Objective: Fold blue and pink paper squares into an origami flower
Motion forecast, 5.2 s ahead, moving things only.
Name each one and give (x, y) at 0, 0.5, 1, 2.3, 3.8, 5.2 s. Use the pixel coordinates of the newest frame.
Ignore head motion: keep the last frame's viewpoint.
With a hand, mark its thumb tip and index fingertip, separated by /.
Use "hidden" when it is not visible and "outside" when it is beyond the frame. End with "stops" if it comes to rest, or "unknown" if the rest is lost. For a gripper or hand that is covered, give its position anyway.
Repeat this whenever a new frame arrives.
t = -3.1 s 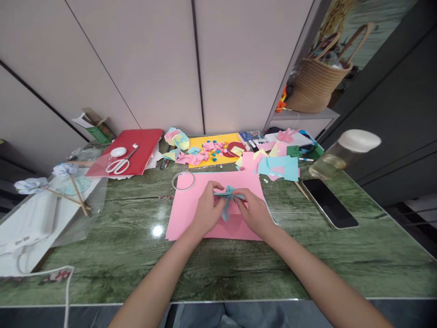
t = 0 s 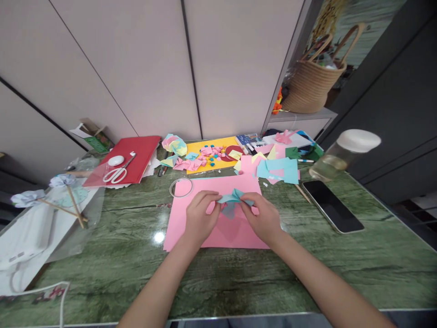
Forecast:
blue and pink origami flower: (233, 200) (232, 202) (232, 204) (234, 218) (232, 208) (241, 222)
left hand: (219, 203)/(223, 198) (219, 205)/(227, 197) (222, 205)/(227, 199) (222, 220)/(230, 216) (220, 208)/(228, 207) (232, 229)/(237, 227)
right hand: (244, 203)/(240, 201) (240, 203)/(237, 198) (240, 206)/(234, 198) (248, 221)/(241, 218) (244, 210)/(236, 201) (249, 213)/(238, 208)

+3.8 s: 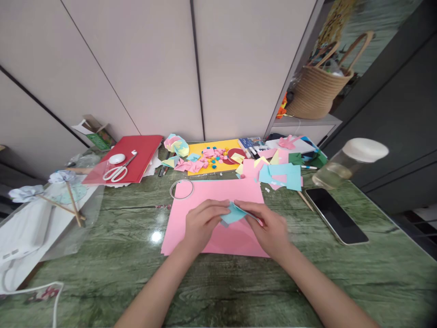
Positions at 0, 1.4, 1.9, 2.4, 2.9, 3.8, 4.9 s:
blue and pink origami flower: (234, 214) (243, 230) (243, 228) (244, 226) (241, 215) (240, 231) (241, 229)
left hand: (222, 214)/(230, 213) (234, 237)/(239, 235) (233, 231)/(241, 227) (234, 227)/(239, 229) (233, 218)/(239, 215) (236, 218)/(239, 217) (236, 217)/(233, 220)
right hand: (246, 217)/(239, 207) (251, 220)/(241, 216) (247, 215)/(239, 212) (245, 214)/(238, 212) (244, 206)/(238, 206) (243, 213)/(240, 215) (241, 213)/(239, 211)

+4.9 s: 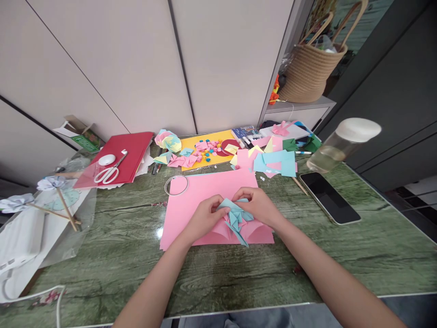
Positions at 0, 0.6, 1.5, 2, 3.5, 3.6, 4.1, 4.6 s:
blue and pink origami flower: (236, 220) (232, 211) (231, 218) (229, 201) (231, 202) (231, 206) (238, 234) (245, 250)
left hand: (231, 208)/(228, 212) (225, 203)/(220, 208) (227, 209)/(229, 205) (234, 213)/(230, 189) (221, 207)/(221, 199) (221, 209)/(222, 203) (225, 231)/(228, 224) unknown
right hand: (235, 204)/(233, 202) (237, 201)/(231, 200) (236, 212)/(238, 218) (237, 200)/(236, 201) (237, 206)/(235, 193) (238, 208)/(234, 198) (249, 228)/(239, 232) (251, 241)/(248, 252)

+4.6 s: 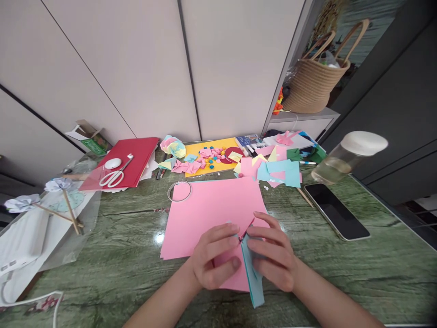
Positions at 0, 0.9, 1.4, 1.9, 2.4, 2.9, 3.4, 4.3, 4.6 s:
blue and pink origami flower: (249, 264) (231, 217) (230, 220) (231, 213) (225, 206) (232, 207) (229, 218) stops
right hand: (255, 255)/(252, 267) (235, 213)/(233, 211) (234, 213)/(231, 213) (236, 212)/(230, 204) (240, 203)/(238, 190) (232, 210)/(232, 204) (237, 212)/(234, 198) (238, 214)/(232, 208) (238, 212)/(231, 208)

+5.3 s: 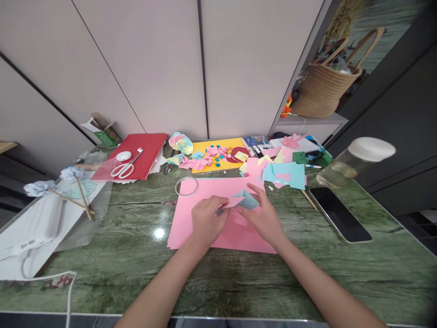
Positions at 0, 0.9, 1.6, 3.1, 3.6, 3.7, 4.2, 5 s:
blue and pink origami flower: (238, 202) (235, 213) (231, 208) (239, 212) (236, 216) (236, 216) (236, 216) (236, 210)
left hand: (225, 206)/(228, 203) (231, 209)/(241, 206) (225, 202)/(229, 200) (233, 213)/(242, 202) (231, 210)/(241, 204) (231, 210)/(240, 205) (229, 211)/(238, 203) (228, 208)/(236, 201)
right hand: (239, 207)/(248, 186) (241, 208)/(236, 202) (241, 206)/(246, 186) (245, 206)/(241, 198) (241, 208)/(238, 200) (241, 208)/(239, 201) (241, 209)/(235, 204) (243, 205)/(238, 199)

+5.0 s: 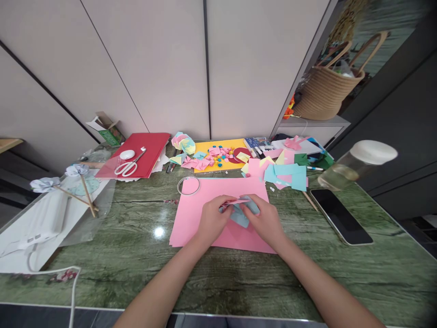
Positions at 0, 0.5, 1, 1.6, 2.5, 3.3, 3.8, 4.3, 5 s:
blue and pink origami flower: (238, 210) (239, 211) (241, 208) (237, 207) (240, 207) (239, 208) (237, 203) (239, 207) (247, 198)
left hand: (230, 207)/(238, 201) (233, 209)/(239, 202) (234, 210)/(241, 198) (233, 212)/(239, 198) (238, 208)/(237, 194) (238, 208)/(235, 195) (236, 206)/(233, 194) (234, 211)/(236, 195) (202, 195)/(203, 183)
right hand: (245, 205)/(240, 198) (245, 207)/(238, 201) (247, 205)/(242, 198) (248, 208)/(238, 197) (247, 207)/(249, 193) (244, 204)/(244, 191) (244, 203)/(246, 187) (247, 208)/(240, 195) (261, 204)/(255, 180)

